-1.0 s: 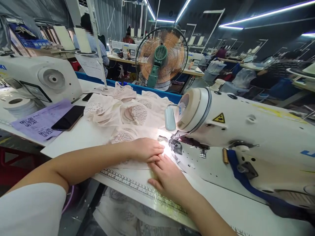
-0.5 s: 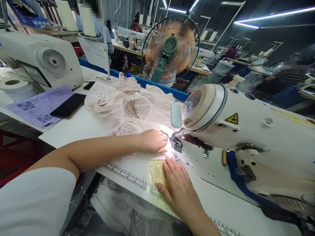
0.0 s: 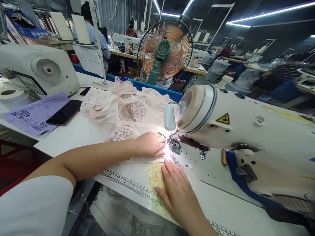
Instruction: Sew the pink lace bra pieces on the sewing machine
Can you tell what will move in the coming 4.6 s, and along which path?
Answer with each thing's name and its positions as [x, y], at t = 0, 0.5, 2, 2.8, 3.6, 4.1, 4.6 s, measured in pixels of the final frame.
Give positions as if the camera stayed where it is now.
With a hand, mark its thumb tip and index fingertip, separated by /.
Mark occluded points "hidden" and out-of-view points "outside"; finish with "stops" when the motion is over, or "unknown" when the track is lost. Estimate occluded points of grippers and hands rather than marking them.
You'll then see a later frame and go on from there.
pink lace bra piece: [133, 136] [133, 135] [127, 127] [144, 122] [148, 120] stops
pink lace bra piece: hidden hidden hidden [122, 216] [138, 223] outside [116, 138]
left hand: [164, 154]/[161, 148] [165, 151]/[163, 145] [161, 145]/[165, 148] [125, 139]/[129, 127] [125, 227]/[133, 210] [114, 226]/[116, 225] [111, 160]/[109, 158]

